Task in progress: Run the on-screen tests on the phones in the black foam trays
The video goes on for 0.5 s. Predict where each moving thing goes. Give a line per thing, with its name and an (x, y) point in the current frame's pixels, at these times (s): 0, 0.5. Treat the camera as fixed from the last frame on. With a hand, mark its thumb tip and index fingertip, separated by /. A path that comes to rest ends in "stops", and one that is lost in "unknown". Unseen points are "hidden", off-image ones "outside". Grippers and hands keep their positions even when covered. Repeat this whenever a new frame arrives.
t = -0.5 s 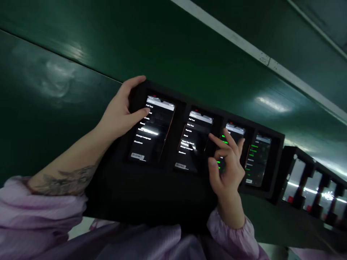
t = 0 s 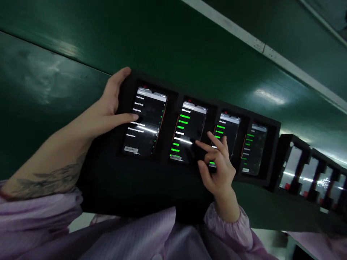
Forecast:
left hand: (138, 123)/(127, 67) (145, 119)/(128, 72)
right hand: (199, 158)/(205, 167) (194, 154)/(195, 163)

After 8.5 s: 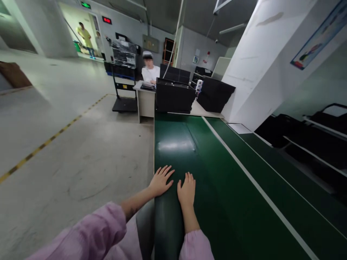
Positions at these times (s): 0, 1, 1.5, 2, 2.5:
stack of black foam trays: (175, 97) (175, 97) (174, 95) (174, 97) (178, 105)
left hand: (173, 179)/(173, 170) (161, 105)/(157, 104) (158, 104)/(156, 105) (158, 108)/(155, 108) (157, 120)/(154, 118)
right hand: (176, 178)/(182, 172) (185, 113)/(188, 113) (179, 109)/(180, 110) (175, 113)/(178, 113) (176, 125)/(179, 123)

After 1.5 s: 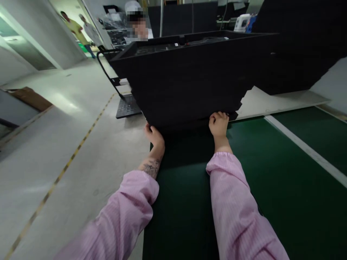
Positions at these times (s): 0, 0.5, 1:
stack of black foam trays: (187, 82) (187, 94) (222, 182)
left hand: (151, 119)/(148, 119) (150, 133)/(146, 131) (137, 210)/(133, 192)
right hand: (204, 116)/(208, 117) (198, 133)/(204, 130) (210, 201)/(218, 191)

